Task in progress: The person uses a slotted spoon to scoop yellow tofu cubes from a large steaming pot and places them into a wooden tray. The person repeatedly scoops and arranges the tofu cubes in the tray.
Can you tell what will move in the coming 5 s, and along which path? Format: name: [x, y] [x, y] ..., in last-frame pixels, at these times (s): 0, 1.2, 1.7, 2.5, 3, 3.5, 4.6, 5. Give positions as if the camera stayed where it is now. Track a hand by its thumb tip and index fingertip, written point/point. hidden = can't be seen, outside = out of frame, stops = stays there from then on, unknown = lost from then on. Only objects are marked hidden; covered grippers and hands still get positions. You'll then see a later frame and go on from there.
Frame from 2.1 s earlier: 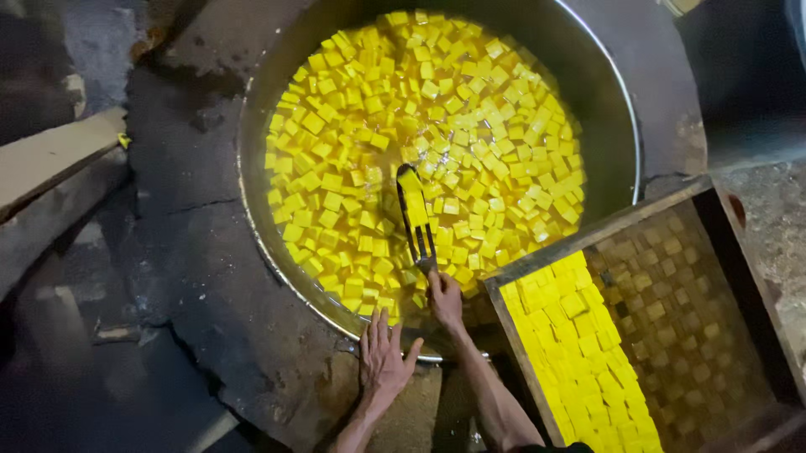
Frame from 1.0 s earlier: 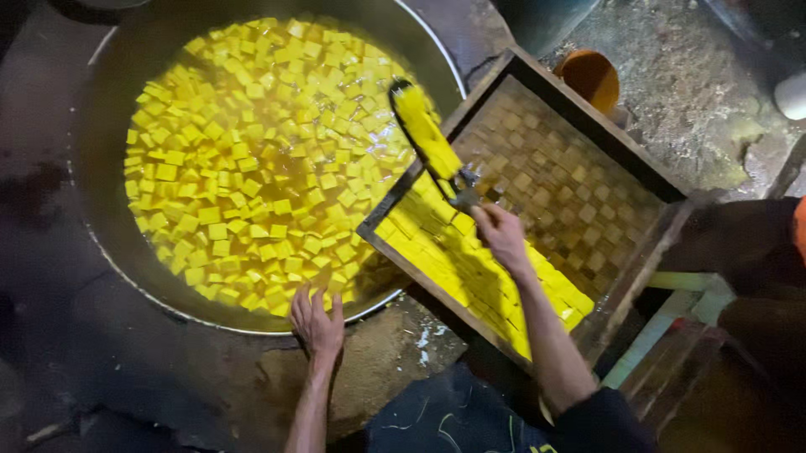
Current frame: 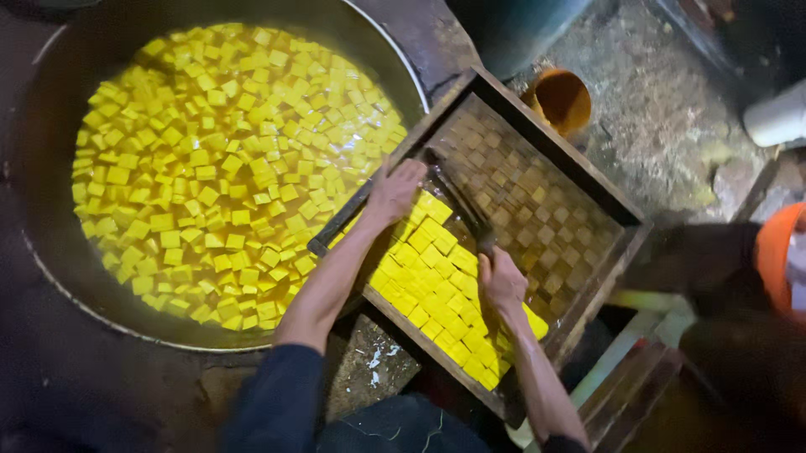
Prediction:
dark slotted spatula: [465, 209] [278, 199] [290, 212] [255, 216] [265, 222] [232, 177] [517, 256] [516, 278]
scoop of yellow tofu cubes: hidden [262, 168] [285, 196] [246, 201] [255, 205] [214, 145] [468, 240] [476, 251]
left hand: [419, 182]/[426, 165] [292, 320]/[272, 314] [291, 317]/[272, 313] [288, 318]/[269, 314] [286, 323]/[268, 318] [284, 323]/[266, 321] [440, 232]/[442, 215] [443, 260]/[449, 244]
right hand: [482, 258]/[492, 249] [284, 219]/[299, 235] [306, 245]/[310, 258] [262, 228]/[279, 237] [274, 237]/[285, 246] [253, 212]/[257, 223] [536, 308]/[549, 301] [537, 319]/[548, 310]

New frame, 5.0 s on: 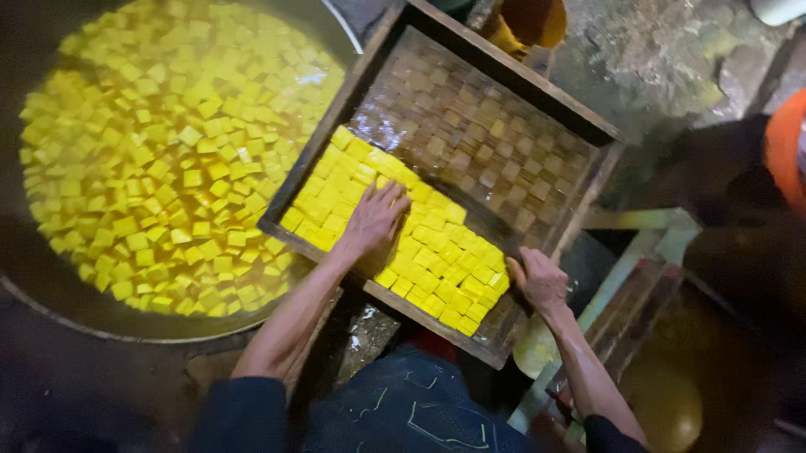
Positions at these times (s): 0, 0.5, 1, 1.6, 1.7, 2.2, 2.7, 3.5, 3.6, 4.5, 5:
dark slotted spatula: [485, 223] [216, 206] [240, 206] [225, 185] [216, 178] [252, 197] [259, 204] [197, 188] [257, 181] [535, 223] [572, 248]
scoop of yellow tofu cubes: hidden hidden hidden hidden hidden [248, 190] [250, 196] [166, 155] [232, 152] [486, 215] [491, 220]
left hand: [402, 217]/[406, 199] [235, 295]/[215, 287] [254, 298]/[237, 296] [259, 300]/[242, 298] [257, 300]/[241, 298] [258, 298]/[243, 297] [262, 298]/[249, 298] [259, 298]/[242, 299] [256, 303]/[243, 306] [373, 257]/[366, 248] [478, 197]/[484, 179]
right hand: [510, 261]/[521, 250] [269, 242]/[278, 255] [262, 227]/[269, 240] [229, 196]/[244, 210] [223, 193]/[237, 211] [270, 226]/[277, 238] [276, 224]/[295, 231] [249, 227]/[255, 235] [316, 232]/[319, 237] [567, 271]/[583, 269] [605, 296]/[622, 293]

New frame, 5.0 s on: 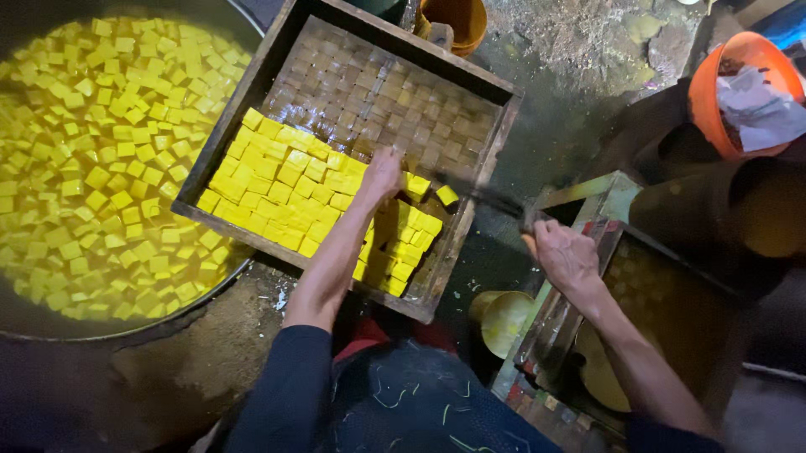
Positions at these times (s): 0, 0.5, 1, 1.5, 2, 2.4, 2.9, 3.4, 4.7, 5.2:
dark slotted spatula: [489, 198] [491, 196] [501, 190] [368, 157] [174, 210] [170, 189] [170, 196] [146, 185] [112, 139] [192, 196]
scoop of yellow tofu cubes: hidden hidden hidden hidden hidden hidden [144, 182] [146, 172] [90, 119] [179, 190]
left hand: [400, 165]/[404, 148] [394, 181]/[405, 166] [455, 215]/[452, 182] [321, 271]/[318, 253] [194, 281]/[172, 277] [211, 288]/[193, 286] [216, 287]/[202, 288] [220, 302]/[198, 297] [212, 289]/[200, 292] [212, 289]/[199, 292]
right hand: [525, 238]/[541, 234] [518, 242]/[536, 238] [523, 235]/[542, 235] [395, 211]/[397, 219] [192, 228]/[209, 247] [179, 204]/[202, 207] [194, 223]/[206, 231] [147, 191]/[150, 211] [137, 169]/[157, 178] [208, 225]/[221, 242]

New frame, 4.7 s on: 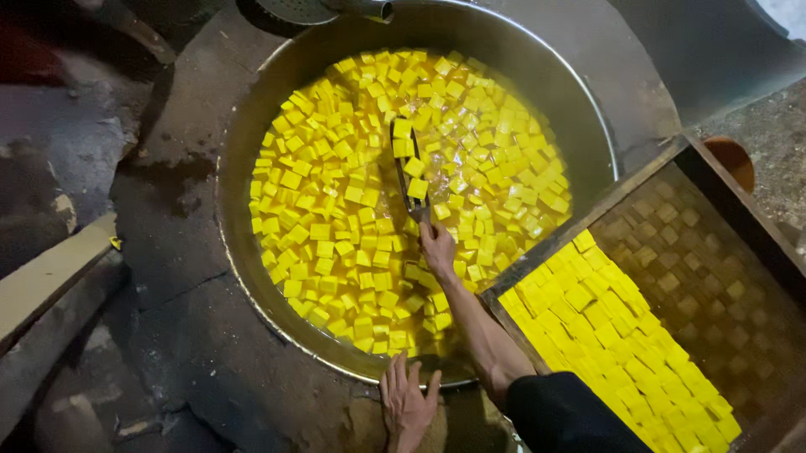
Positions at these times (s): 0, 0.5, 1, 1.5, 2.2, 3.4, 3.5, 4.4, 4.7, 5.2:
dark slotted spatula: [413, 182] [441, 260] [436, 251] [505, 202] [633, 287] [684, 364] [684, 362] [434, 264] [427, 273] [432, 231]
scoop of yellow tofu cubes: [411, 160] [443, 255] [437, 231] [505, 177] [622, 269] [616, 266] [616, 266] hidden hidden hidden
left hand: [436, 374]/[415, 363] [435, 374]/[415, 364] [432, 374]/[413, 364] [419, 370]/[400, 362] [511, 293]/[510, 282] [471, 339]/[467, 322] [432, 351]/[425, 335] [405, 363]/[383, 347] [409, 372]/[387, 354] [411, 378]/[391, 361]
right hand: [421, 220]/[423, 229] [445, 297]/[441, 314] [437, 276]/[439, 286] [518, 269]/[510, 271] [659, 331]/[669, 334] [714, 439]/[731, 431] [716, 433]/[733, 426] [454, 302]/[452, 320] [430, 290]/[434, 309] [439, 254]/[441, 267]

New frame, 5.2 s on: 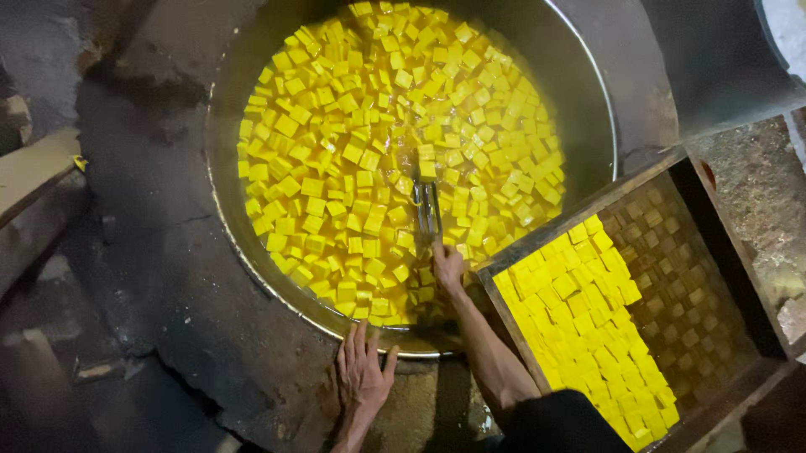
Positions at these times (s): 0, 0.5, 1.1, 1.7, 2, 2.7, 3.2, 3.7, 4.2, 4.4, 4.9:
dark slotted spatula: [428, 208] [425, 163] [432, 236] [415, 241] [393, 210] [592, 313] [661, 354] [693, 397] [682, 399] [686, 390] [684, 338]
scoop of yellow tofu cubes: [427, 161] [425, 120] [428, 231] [402, 227] [385, 195] [591, 278] [621, 326] [638, 348] [643, 348] [641, 349] hidden
left hand: [393, 349]/[374, 331] [390, 348]/[371, 330] [390, 348]/[371, 331] [390, 349]/[372, 332] [388, 348]/[370, 333] [364, 344]/[352, 332] [541, 328]/[544, 315] [632, 340]/[656, 322] [640, 337]/[644, 318] [641, 341]/[648, 320] [466, 338]/[463, 321]
right hand: [432, 231]/[431, 245] [423, 203]/[419, 212] [434, 264]/[446, 270] [423, 274]/[431, 259] [407, 238]/[416, 242] [609, 371]/[604, 364] [660, 408]/[670, 410] outside outside outside [669, 409]/[667, 401]

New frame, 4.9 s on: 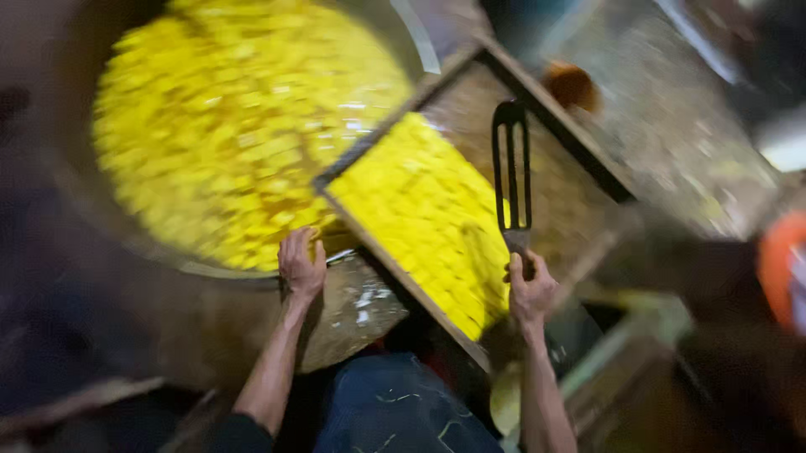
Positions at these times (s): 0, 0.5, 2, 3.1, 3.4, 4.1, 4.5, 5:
dark slotted spatula: [513, 189] [285, 188] [278, 112] [578, 289] [577, 276] [613, 314] [390, 186] [249, 156]
scoop of yellow tofu cubes: hidden hidden [267, 77] [555, 250] [532, 259] hidden hidden hidden
left hand: [321, 241]/[314, 227] [268, 254]/[251, 249] [273, 270]/[261, 269] [325, 227]/[320, 219] [470, 236]/[469, 223] [526, 275]/[526, 268] [288, 244]/[275, 237] [257, 253]/[241, 248]
right hand: [514, 254]/[519, 251] [299, 211]/[307, 231] [285, 148]/[292, 157] [604, 334]/[616, 335] [605, 323]/[619, 323] [610, 370]/[605, 374] [418, 243]/[416, 255] [264, 172]/[277, 189]

